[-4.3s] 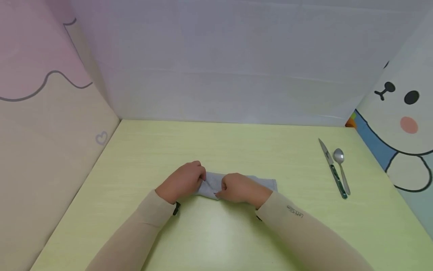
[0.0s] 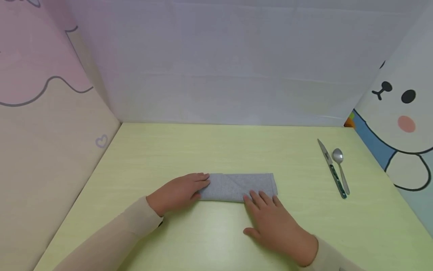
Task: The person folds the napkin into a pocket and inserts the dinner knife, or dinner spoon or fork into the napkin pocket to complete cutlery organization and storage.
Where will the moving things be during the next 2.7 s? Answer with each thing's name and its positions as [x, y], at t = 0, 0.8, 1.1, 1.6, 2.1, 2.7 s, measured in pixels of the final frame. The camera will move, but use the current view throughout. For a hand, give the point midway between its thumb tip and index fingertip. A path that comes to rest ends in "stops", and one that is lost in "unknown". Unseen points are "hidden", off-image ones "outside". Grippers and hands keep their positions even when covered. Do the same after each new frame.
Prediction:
gray cloth napkin: [234, 187] [230, 188] [232, 196] stops
left hand: [202, 189] [206, 218] [217, 231] [227, 231] [231, 231] [233, 230]
right hand: [243, 213] [244, 195] [242, 190] [238, 186] stops

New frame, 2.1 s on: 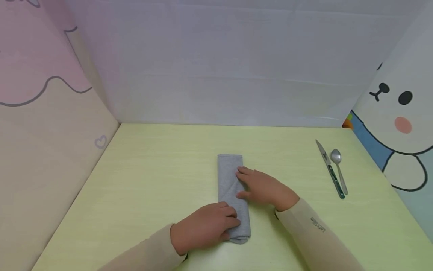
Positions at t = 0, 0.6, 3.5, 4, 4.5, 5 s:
silver spoon: [339, 170] [339, 170] hidden [341, 165] [306, 162] [259, 158]
left hand: [230, 232] [232, 230] [234, 229] [234, 229] [233, 223] [232, 223]

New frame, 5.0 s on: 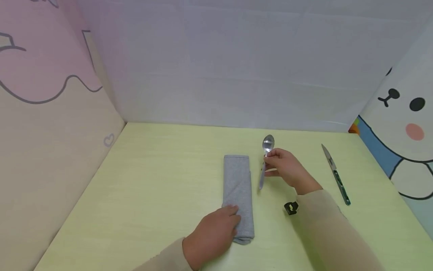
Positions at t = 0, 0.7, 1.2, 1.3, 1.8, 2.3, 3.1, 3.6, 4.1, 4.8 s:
silver spoon: [265, 162] [238, 160] [232, 165] [232, 167] [233, 174] [233, 175] [232, 177] [233, 179] stops
right hand: [264, 159] [236, 158] [230, 163] [230, 165] [231, 175] [233, 161] [230, 164] [230, 167] [230, 171] [229, 173]

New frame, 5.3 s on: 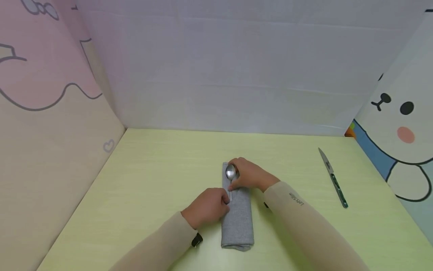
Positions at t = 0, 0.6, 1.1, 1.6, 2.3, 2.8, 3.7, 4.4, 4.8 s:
right hand: [228, 177] [228, 176] [228, 172] [228, 166] [226, 178] [227, 181] [227, 190] stops

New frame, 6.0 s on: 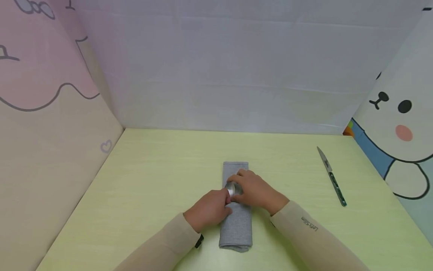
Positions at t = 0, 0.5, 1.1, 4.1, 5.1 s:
green-handled dinner knife: [332, 176] [332, 176] [332, 176] hidden [278, 159]
left hand: [228, 208] [227, 211] [233, 233] stops
right hand: [229, 191] [229, 190] [236, 184] unknown

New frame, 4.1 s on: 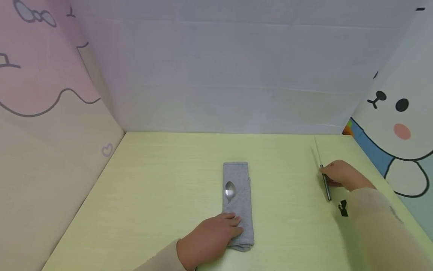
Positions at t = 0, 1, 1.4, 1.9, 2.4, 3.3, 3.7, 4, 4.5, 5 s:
green-handled dinner knife: hidden [278, 160] [256, 159] [247, 157] [243, 158] [240, 168] [240, 173] [240, 178] stops

